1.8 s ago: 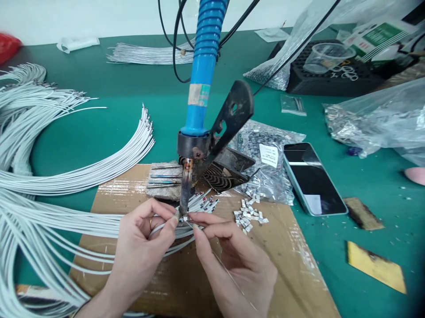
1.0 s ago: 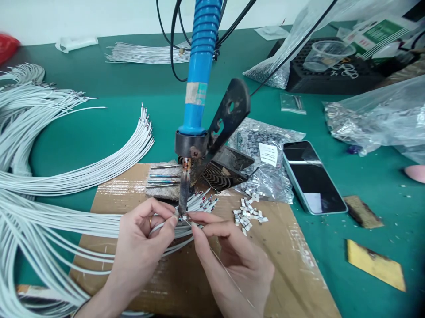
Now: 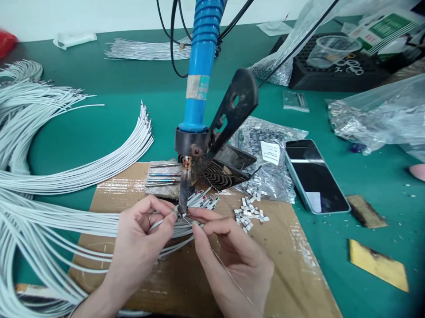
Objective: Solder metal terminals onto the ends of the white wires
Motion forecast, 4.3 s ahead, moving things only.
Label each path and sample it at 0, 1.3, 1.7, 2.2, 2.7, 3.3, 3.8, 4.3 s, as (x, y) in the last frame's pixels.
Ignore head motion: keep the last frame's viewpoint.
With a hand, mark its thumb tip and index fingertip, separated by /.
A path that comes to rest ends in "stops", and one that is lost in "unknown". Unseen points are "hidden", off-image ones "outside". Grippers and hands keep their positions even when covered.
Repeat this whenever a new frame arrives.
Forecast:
yellow sponge pad: (379, 265) (379, 265) (379, 265) (379, 265) (379, 265) (379, 265) (361, 261) (185, 220)
thin solder wire: (222, 264) (224, 265) (223, 265) (229, 272) (238, 307) (332, 297) outside (240, 248)
white wire with terminal: (157, 224) (157, 224) (157, 225) (160, 247) (173, 288) outside outside outside
left hand: (181, 217)/(172, 223) (180, 215)/(173, 220) (181, 217)/(171, 220) (185, 237)/(176, 242) (183, 265)/(177, 278) (195, 288)/(186, 299) outside (169, 220)/(166, 198)
right hand: (196, 226)/(198, 239) (194, 226)/(195, 237) (193, 227)/(195, 238) (226, 226)/(217, 239) (199, 253)/(200, 271) (382, 285)/(282, 254) (374, 252)/(402, 274) (200, 219)/(203, 218)

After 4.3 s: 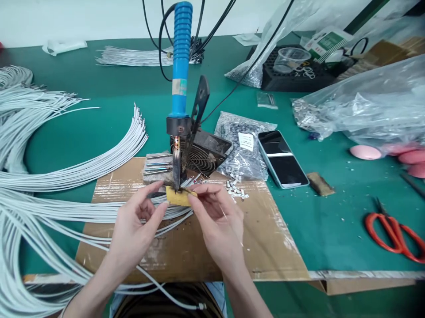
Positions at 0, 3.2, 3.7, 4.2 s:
yellow sponge pad: (179, 196) (313, 223) stops
thin solder wire: (222, 210) (302, 249) (255, 247) (213, 245)
white wire: hidden hidden (188, 282) (162, 255)
left hand: (166, 199)/(162, 184) (126, 229)/(131, 230) (194, 282)/(194, 295) (190, 247)/(174, 252)
right hand: (191, 194)/(194, 193) (317, 231)/(259, 227) (251, 218)/(228, 225) (178, 242)/(177, 242)

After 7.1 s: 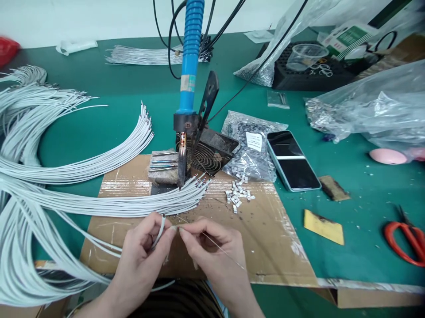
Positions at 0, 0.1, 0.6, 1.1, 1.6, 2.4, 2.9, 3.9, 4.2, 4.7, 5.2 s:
thin solder wire: (212, 241) (207, 243) (198, 246) (222, 240) (216, 245) (209, 243) (284, 242) (278, 245) (241, 238) (222, 241) (225, 241)
white wire: (158, 242) (157, 240) (156, 236) (158, 233) (159, 233) (159, 240) (149, 223) (157, 218) (159, 219) (160, 222) (160, 223)
white wire: (161, 230) (160, 227) (152, 223) (159, 217) (160, 224) (157, 233) (144, 213) (153, 208) (155, 211) (157, 215) (157, 215)
small metal terminal: hidden hidden hidden hidden hidden hidden hidden hidden (202, 215) (182, 222) (186, 223)
left hand: (173, 226)/(171, 243) (172, 220)/(168, 237) (179, 217)/(170, 229) (177, 217)/(172, 229) (176, 220)/(176, 228) (178, 228)/(177, 236) (168, 211)/(164, 215) (177, 213)/(171, 216) (179, 213)/(173, 219) (183, 214)/(174, 222) (184, 216)/(174, 222)
right hand: (179, 230)/(176, 240) (178, 226)/(174, 235) (178, 232)/(170, 230) (192, 221)/(181, 223) (183, 224)/(175, 228) (186, 223)/(186, 243) (243, 204)/(241, 210) (235, 207)/(235, 207) (202, 214)/(202, 210) (184, 221)/(180, 220) (188, 220)/(185, 221)

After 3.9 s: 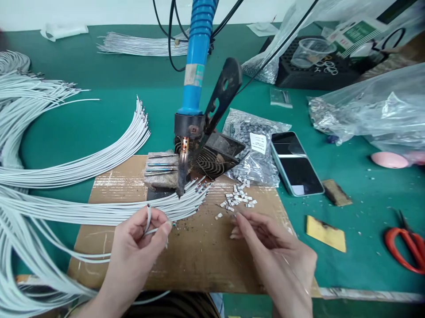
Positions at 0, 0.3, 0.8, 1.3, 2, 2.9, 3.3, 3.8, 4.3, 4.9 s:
thin solder wire: (284, 259) (246, 254) (225, 260) (229, 260) (226, 262) (224, 262) (234, 261) (233, 259) (235, 258) (210, 225)
white wire: (152, 231) (155, 233) (157, 236) (156, 237) (156, 238) (157, 239) (156, 240) (158, 241) (158, 240) (155, 224)
white wire: (148, 219) (151, 223) (153, 228) (152, 227) (153, 228) (155, 228) (154, 229) (154, 230) (153, 229) (150, 211)
small metal terminal: hidden (202, 226) (181, 236) (186, 236) (181, 236) (181, 236) (190, 229) (184, 232) (184, 232) (179, 216)
left hand: (175, 225)/(168, 228) (177, 225)/(170, 232) (182, 227)/(172, 235) (183, 229)/(172, 235) (183, 227)/(172, 236) (183, 229)/(173, 236) (183, 230)/(174, 237) (180, 233)/(177, 237) (182, 232)/(178, 238) (173, 215)/(170, 221)
right hand: (236, 215)/(237, 214) (203, 224)/(202, 220) (183, 235)/(179, 233) (187, 234)/(184, 235) (183, 235)/(180, 236) (183, 236)/(180, 236) (192, 228)/(189, 227) (188, 229)/(183, 228) (186, 228)/(182, 229) (216, 219)/(208, 214)

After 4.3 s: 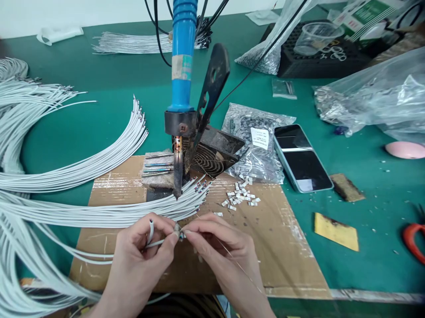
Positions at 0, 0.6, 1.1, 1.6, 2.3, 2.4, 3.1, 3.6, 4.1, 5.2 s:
thin solder wire: (236, 261) (210, 226) (216, 249) (223, 248) (222, 237) stops
white wire: (156, 243) (153, 227) (155, 219) (156, 213) (155, 207) (155, 208) stops
white wire: (151, 231) (148, 214) (150, 206) (150, 200) (149, 196) (148, 196) (146, 196) (148, 195) (148, 197) (146, 200)
small metal terminal: (182, 235) (177, 217) (180, 206) (181, 201) stops
left hand: (180, 235)/(177, 241) (171, 216)/(169, 223) (174, 210)/(171, 215) (175, 203)/(172, 208) (174, 199)/(172, 201) (175, 200)/(172, 201) (173, 199)/(172, 203) (173, 200)/(172, 203) (173, 200)/(172, 205) (171, 201)/(172, 207)
right hand: (185, 230)/(179, 231) (216, 220)/(207, 215) (196, 219)/(198, 238) (195, 215)/(199, 230) (194, 210)/(200, 224) (194, 210)/(200, 223) (193, 208)/(198, 224) (193, 209)/(197, 222) stops

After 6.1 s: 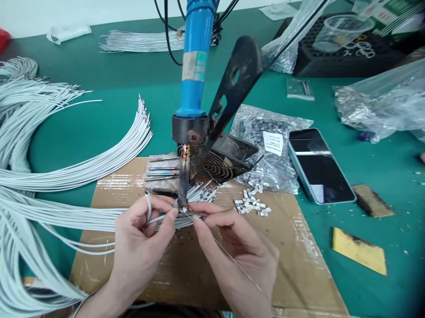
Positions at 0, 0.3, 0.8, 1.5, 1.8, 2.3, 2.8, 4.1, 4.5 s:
thin solder wire: (228, 254) (227, 253) (227, 251) (226, 251) (226, 252) (224, 257) (314, 250) (246, 288) (253, 295)
white wire: (156, 219) (157, 219) (157, 220) (157, 220) (156, 220) (156, 220) (164, 249) (175, 287) (172, 278)
white wire: (149, 207) (150, 207) (151, 208) (150, 209) (150, 208) (148, 208) (163, 236) (182, 264) (194, 266)
small metal terminal: (184, 209) (184, 209) (185, 209) (185, 210) (185, 210) (183, 211) (195, 244) hidden hidden
left hand: (174, 209)/(175, 216) (174, 209)/(175, 215) (176, 211)/(178, 216) (177, 210)/(177, 217) (174, 210)/(177, 217) (173, 209)/(175, 217) (187, 239)/(183, 251) (199, 265)/(187, 271) (198, 267)/(196, 287)
right hand: (195, 219)/(198, 233) (195, 217)/(197, 231) (194, 218)/(196, 230) (194, 218)/(197, 229) (194, 219)/(196, 228) (193, 221)/(193, 233) (341, 234)/(273, 227) (193, 258)/(189, 255) (210, 248)/(209, 262)

